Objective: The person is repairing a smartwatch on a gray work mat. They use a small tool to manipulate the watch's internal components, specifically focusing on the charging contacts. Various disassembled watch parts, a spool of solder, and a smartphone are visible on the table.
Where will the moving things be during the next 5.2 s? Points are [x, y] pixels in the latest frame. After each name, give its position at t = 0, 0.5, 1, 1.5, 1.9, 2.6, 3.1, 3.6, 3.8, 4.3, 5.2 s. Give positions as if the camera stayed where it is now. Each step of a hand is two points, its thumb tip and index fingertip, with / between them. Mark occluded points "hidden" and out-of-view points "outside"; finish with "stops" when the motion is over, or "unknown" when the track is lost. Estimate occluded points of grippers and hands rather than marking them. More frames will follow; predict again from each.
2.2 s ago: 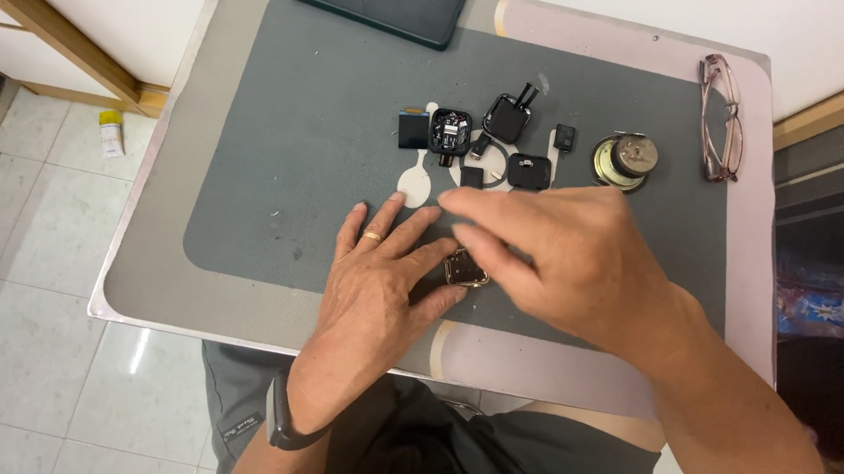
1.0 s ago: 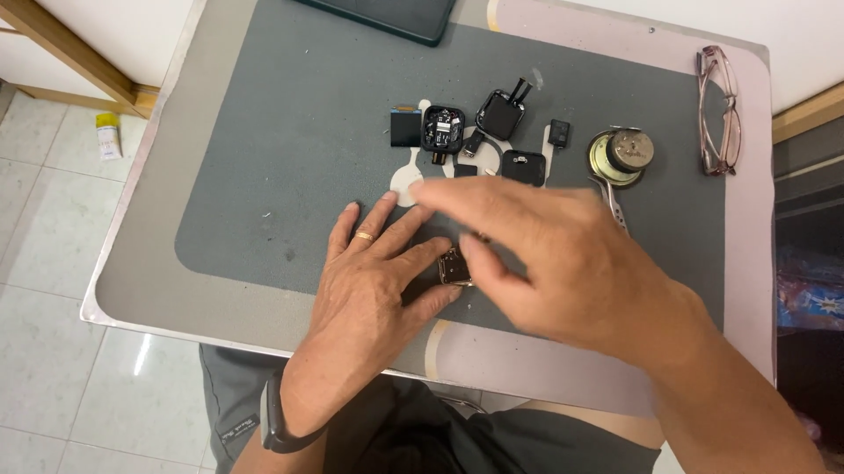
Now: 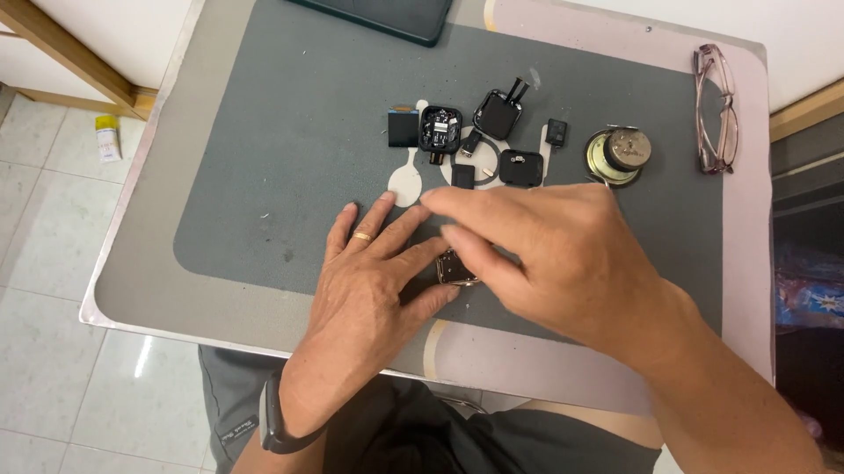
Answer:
left hand: [454, 291]/[446, 245] [455, 291]/[446, 246] [446, 292]/[440, 237] [435, 288]/[436, 256] [455, 284]/[447, 245] stops
right hand: [464, 209]/[430, 211] [464, 214]/[424, 200] [467, 248]/[393, 233] [502, 242]/[437, 206] [495, 228]/[425, 206] [466, 232]/[408, 219] [455, 219]/[425, 227] [464, 236]/[409, 223] [455, 221]/[427, 221] [462, 233]/[415, 215] [452, 218]/[428, 217]

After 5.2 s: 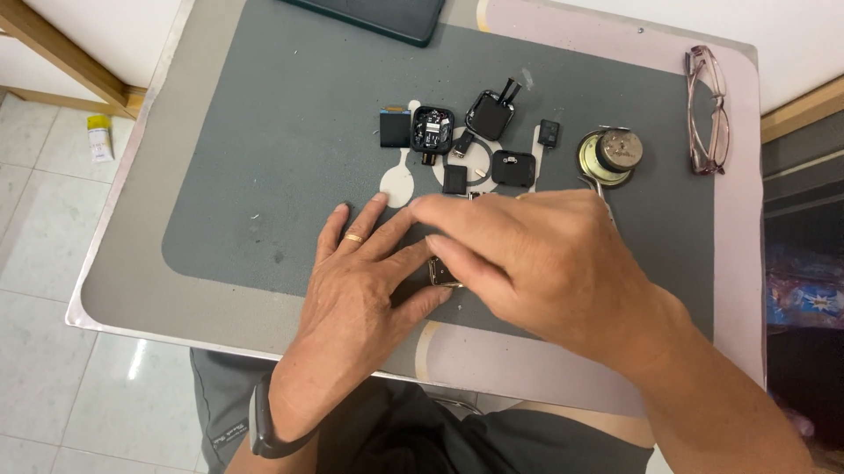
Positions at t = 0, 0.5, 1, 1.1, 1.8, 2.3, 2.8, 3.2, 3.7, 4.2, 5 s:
right hand: [444, 221]/[419, 220] [454, 232]/[405, 212] [445, 226]/[412, 226] [442, 221]/[420, 209] [435, 226]/[421, 219] [455, 225]/[413, 210] [438, 219]/[428, 218] [436, 221]/[421, 204] [453, 215]/[414, 215] [442, 221]/[410, 218] [471, 243]/[398, 233]

